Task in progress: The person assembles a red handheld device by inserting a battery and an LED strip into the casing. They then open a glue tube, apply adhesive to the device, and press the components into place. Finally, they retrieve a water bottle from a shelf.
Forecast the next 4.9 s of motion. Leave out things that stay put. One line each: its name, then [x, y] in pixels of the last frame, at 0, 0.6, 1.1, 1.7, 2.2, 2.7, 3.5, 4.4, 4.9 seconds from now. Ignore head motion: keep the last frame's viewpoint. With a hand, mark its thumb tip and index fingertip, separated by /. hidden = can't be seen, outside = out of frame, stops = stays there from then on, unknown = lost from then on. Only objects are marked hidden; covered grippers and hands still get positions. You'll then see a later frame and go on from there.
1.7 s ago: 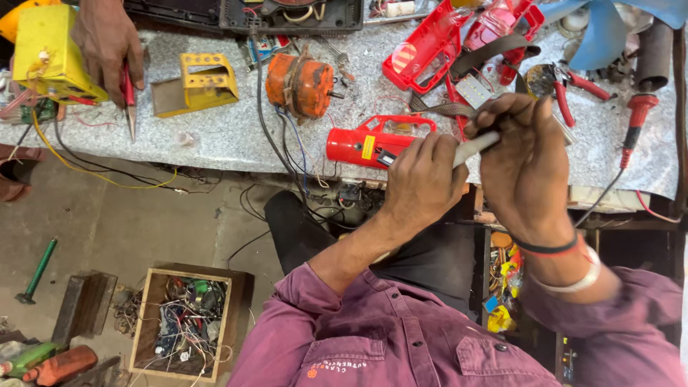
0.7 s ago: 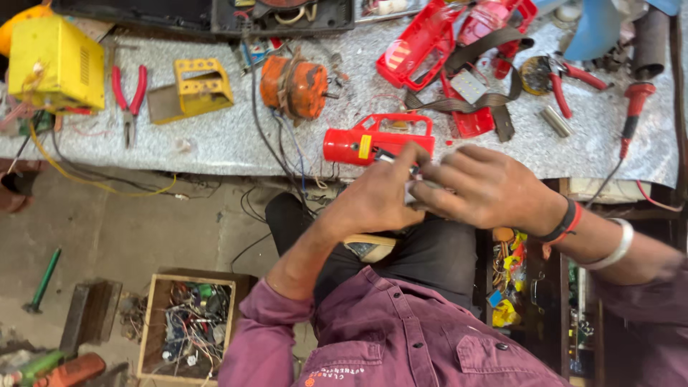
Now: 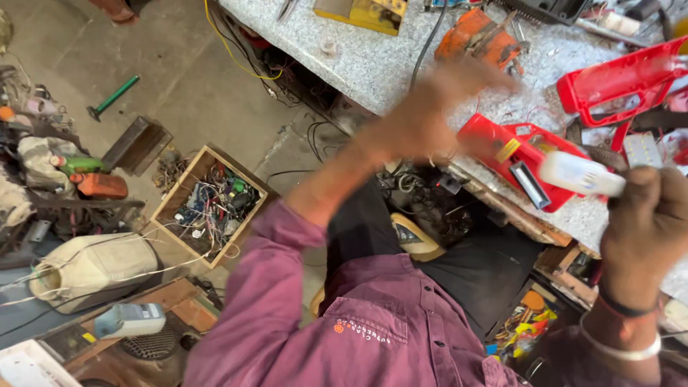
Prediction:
white glue bottle: [575, 174] [583, 190] [590, 199] outside [600, 204] [672, 207] [589, 220] [615, 230] [613, 238]
white tapered glue cap: [617, 186] [636, 223] [634, 247] outside [654, 251] outside [613, 274] [639, 278] [628, 288]
red-handled needle-nose pliers: [288, 8] [288, 8] outside [564, 272] [541, 262] [548, 255] [542, 258] [586, 254] [591, 262]
left hand: [485, 140]/[496, 56] outside outside [559, 309]/[587, 261] [550, 278]/[557, 266] [545, 273]/[557, 252] [535, 282]/[565, 265] [586, 257]/[618, 241] [586, 263]/[617, 249]
right hand: [632, 182]/[617, 195] [614, 226]/[638, 212] [604, 237]/[638, 232] outside [640, 243]/[657, 241] [667, 248]/outside [583, 261]/[621, 261] [620, 267]/[647, 275] [635, 273]/[600, 283]

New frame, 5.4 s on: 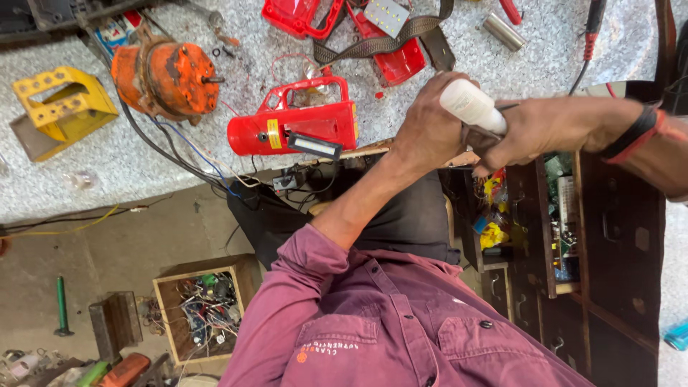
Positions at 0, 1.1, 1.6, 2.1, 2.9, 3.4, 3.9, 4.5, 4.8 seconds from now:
white glue bottle: [471, 105] [473, 88] [463, 107] [468, 117] [613, 68] [471, 124] [472, 145] [496, 235] [542, 136]
red-handled needle-nose pliers: [478, 131] [487, 107] [484, 127] [484, 134] [464, 85] [445, 61] [441, 67] stops
red-handled combination pliers: hidden hidden hidden hidden [478, 128] [478, 128] [478, 128] [463, 170] [446, 160]
left hand: [471, 123]/[477, 94] [476, 106]/[477, 80] [469, 103]/[470, 84] [477, 108]/[469, 97] [454, 83]/[451, 67] [457, 58]/[456, 29] [453, 177]/[445, 159] [465, 201]/[475, 188] [426, 201]/[440, 168]
right hand: [487, 169]/[487, 154] [479, 103]/[495, 98] [472, 157]/[488, 131] [472, 134]/[483, 128] [552, 90]/[558, 94] [479, 130]/[497, 125] [477, 154]/[498, 147] [493, 237]/[516, 217] [572, 156]/[558, 157]

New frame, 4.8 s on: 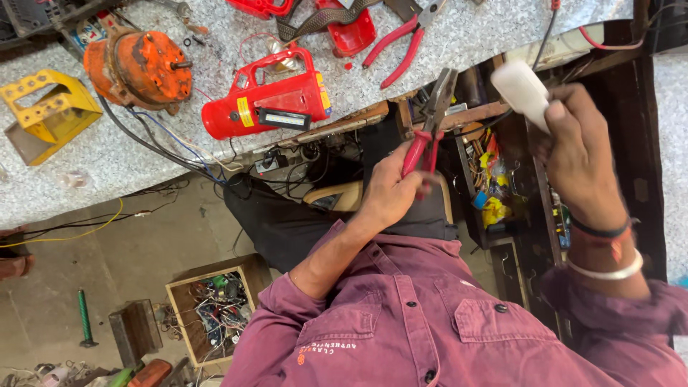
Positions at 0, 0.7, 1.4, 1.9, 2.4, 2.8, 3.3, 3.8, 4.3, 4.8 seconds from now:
white glue bottle: [521, 91] [422, 65] [429, 56] [438, 75] [459, 89] [491, 120] [470, 87] [443, 53] [472, 67] [437, 80]
white tapered glue cap: hidden [470, 81] [490, 83] [497, 87] hidden hidden hidden hidden hidden [502, 85]
red-handled combination pliers: [429, 129] [431, 115] [436, 106] [445, 111] [457, 126] [463, 127] [448, 107] [452, 94] [459, 106] [448, 131]
left hand: [415, 175]/[427, 141] [424, 161]/[422, 110] [436, 154]/[438, 105] [443, 147]/[435, 92] [457, 147]/[445, 90] [460, 142]/[447, 97] [453, 126]/[425, 87] [469, 119]/[434, 90] [468, 130]/[440, 92] [463, 171]/[456, 116]
right hand: [553, 107]/[541, 112] [452, 86]/[464, 66] [462, 87]/[488, 67] [476, 93]/[500, 76] [510, 56]/[485, 65] [511, 158]/[507, 125] [446, 78]/[473, 73] [463, 11]/[482, 27] [455, 59]/[487, 54] [486, 71]/[484, 120]

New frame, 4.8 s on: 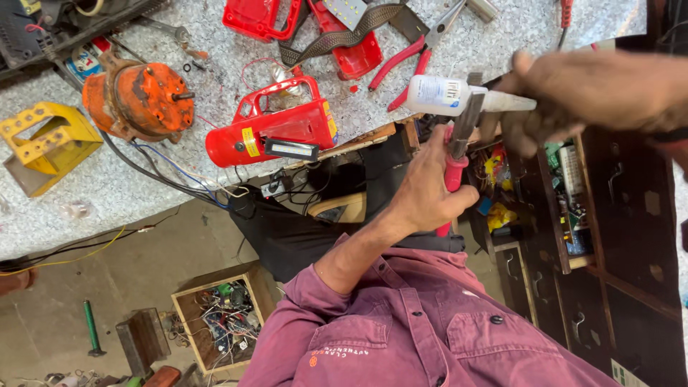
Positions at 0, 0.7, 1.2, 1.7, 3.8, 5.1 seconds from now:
white glue bottle: [443, 97] [436, 80] [439, 82] [434, 79] [439, 22] [345, 101]
white tapered glue cap: [511, 103] [521, 68] [499, 30] outside hidden hidden
red-handled combination pliers: [457, 153] [450, 149] [440, 143] [432, 145] hidden [7, 239]
black-framed LED strip: [291, 149] [291, 149] [291, 149] [291, 149] [291, 149] [245, 142]
left hand: [471, 189]/[464, 134] [449, 191]/[482, 158] [426, 186]/[465, 165] [412, 191]/[461, 173] [10, 179]/outside [291, 145]/[255, 122]
right hand: [496, 93]/[493, 139] [502, 89]/[498, 52] [590, 32]/[599, 8] [468, 13]/outside [441, 55]/[450, 26] [366, 107]/[346, 93]

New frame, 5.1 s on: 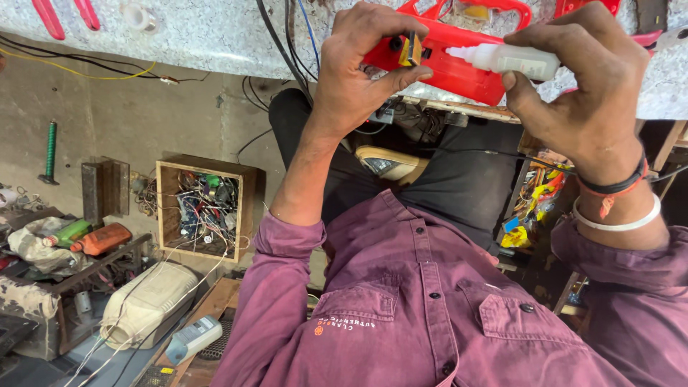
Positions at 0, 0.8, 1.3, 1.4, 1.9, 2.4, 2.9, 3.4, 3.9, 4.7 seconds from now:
white glue bottle: [516, 61] [553, 61] [554, 62] [561, 61] [555, 70] [556, 71] [558, 82] [555, 65] [563, 78] [550, 97]
black-framed LED strip: [411, 49] [420, 38] [431, 30] [451, 34] [489, 42] [460, 25] [397, 38] [451, 25] [444, 27] [457, 43]
red torch casing with handle: [446, 59] [454, 57] [458, 59] [466, 61] [457, 63] [466, 62] [455, 58] [463, 57] [466, 59] [470, 58]
left hand: [432, 79]/[416, 31] [433, 64]/[416, 22] [442, 51]/[424, 15] [459, 55]/[441, 13] [494, 67]/[487, 15] [468, 48]/[447, 6] [420, 63]/[400, 33] [467, 37]/[438, 5] [458, 45]/[435, 12] [464, 62]/[439, 25]
right hand: [532, 80]/[530, 54] [555, 81]/[567, 50] [561, 81]/[572, 52] [567, 83]/[574, 53] [563, 85]/[581, 58] [561, 86]/[583, 62] [559, 89]/[579, 67] [552, 72]/[570, 46] [556, 82]/[575, 56] [545, 99]/[564, 82]

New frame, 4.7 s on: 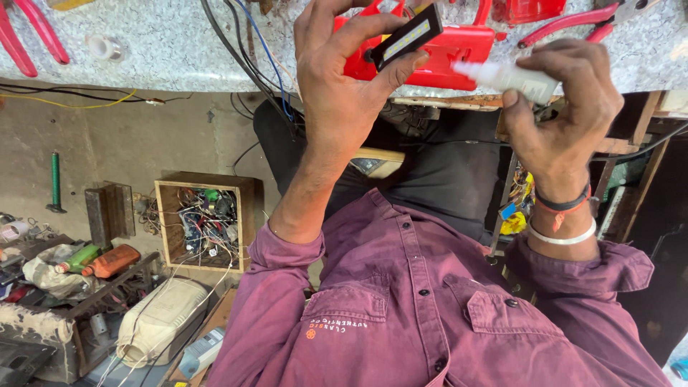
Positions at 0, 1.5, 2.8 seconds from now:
white glue bottle: [518, 82] outside [659, 77]
black-framed LED strip: [406, 39] [416, 70] hidden
red torch casing with handle: [430, 52] [401, 42] [403, 49]
left hand: [423, 56]/[393, 22] [419, 94]/[423, 53] outside
right hand: [513, 84]/[531, 65] outside [633, 91]/[659, 83]

